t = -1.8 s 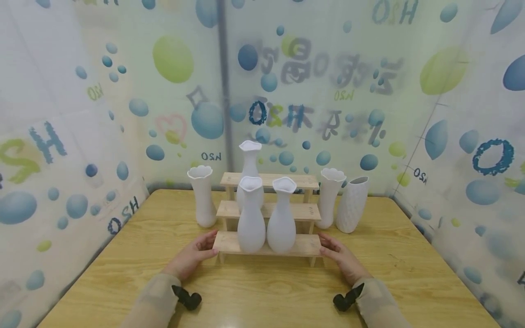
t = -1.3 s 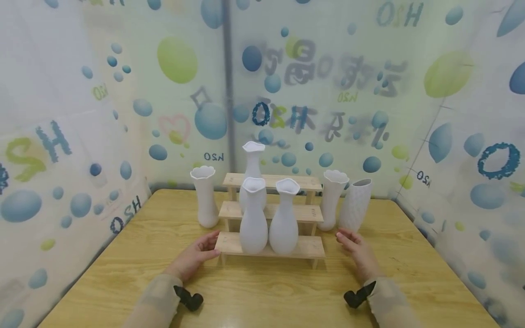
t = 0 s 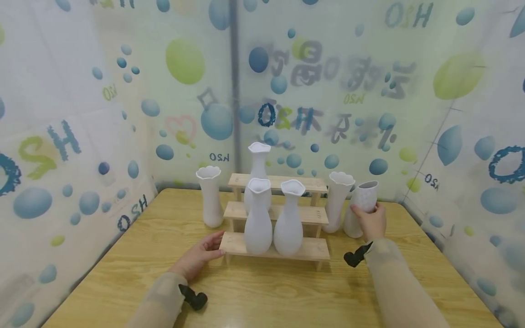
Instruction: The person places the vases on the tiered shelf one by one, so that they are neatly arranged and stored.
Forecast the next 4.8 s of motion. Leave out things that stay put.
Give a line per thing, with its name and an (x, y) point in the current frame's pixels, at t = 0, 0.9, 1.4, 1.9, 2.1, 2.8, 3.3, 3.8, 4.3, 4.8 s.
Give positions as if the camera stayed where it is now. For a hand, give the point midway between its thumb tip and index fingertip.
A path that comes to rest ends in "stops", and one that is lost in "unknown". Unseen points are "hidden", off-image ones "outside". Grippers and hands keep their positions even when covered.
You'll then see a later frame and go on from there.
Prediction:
white textured vase with slanted mouth: (361, 209) (364, 215) (369, 212) (358, 198) (349, 193) (325, 186) (315, 184) (305, 182) (297, 179) (294, 177)
right hand: (360, 203) (364, 207) (369, 204) (357, 189) (349, 185) (323, 180) (312, 179) (303, 178) (298, 178) (294, 177)

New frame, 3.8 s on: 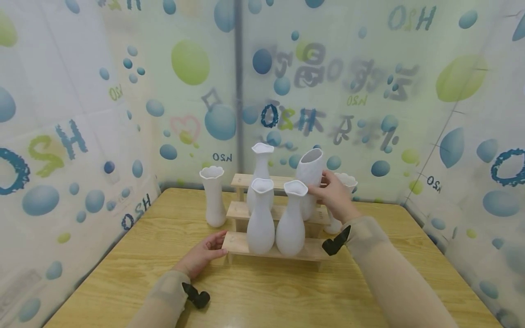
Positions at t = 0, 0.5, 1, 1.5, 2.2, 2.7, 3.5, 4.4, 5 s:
white textured vase with slanted mouth: (308, 183) (300, 179) (296, 178) stops
right hand: (305, 179) (300, 178) (297, 178) (295, 178) (295, 177) (298, 180) (332, 190) (339, 202) (335, 204)

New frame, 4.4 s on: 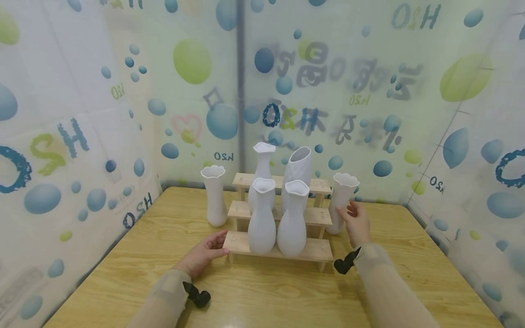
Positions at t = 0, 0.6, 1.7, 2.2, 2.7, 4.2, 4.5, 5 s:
tall white vase with scalloped rim: (340, 202) (340, 203) (347, 199) (354, 189) (361, 176) (327, 151) (324, 150) (319, 151)
right hand: (341, 203) (336, 204) (343, 201) (351, 190) (356, 176) (320, 152) (315, 152) (313, 152)

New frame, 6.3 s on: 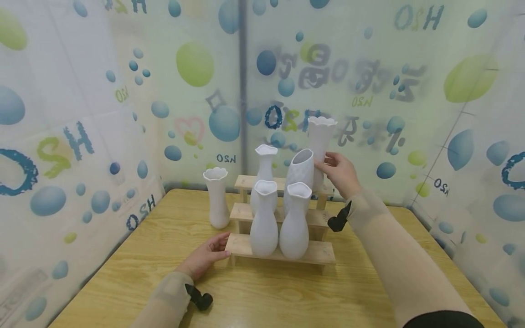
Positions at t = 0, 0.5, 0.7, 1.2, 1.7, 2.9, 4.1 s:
left hand: (227, 243) (227, 243) (227, 243) (227, 243) (227, 243) (221, 235) (211, 197)
right hand: (316, 158) (333, 180) (335, 193) (332, 224) (327, 239) (324, 251) (324, 252)

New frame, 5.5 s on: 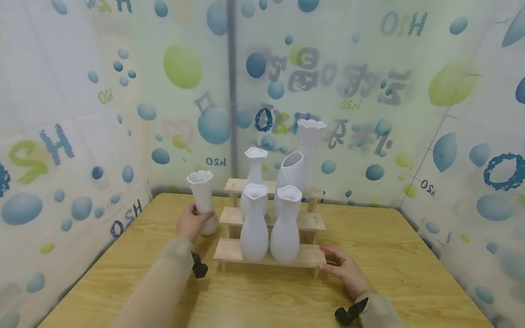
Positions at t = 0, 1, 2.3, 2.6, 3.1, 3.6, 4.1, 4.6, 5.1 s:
tall white vase with scalloped rim: (204, 202) (197, 176) (223, 149) (228, 149) (236, 150) (241, 152) stops
left hand: (202, 208) (196, 182) (221, 156) (227, 157) (235, 158) (238, 160) stops

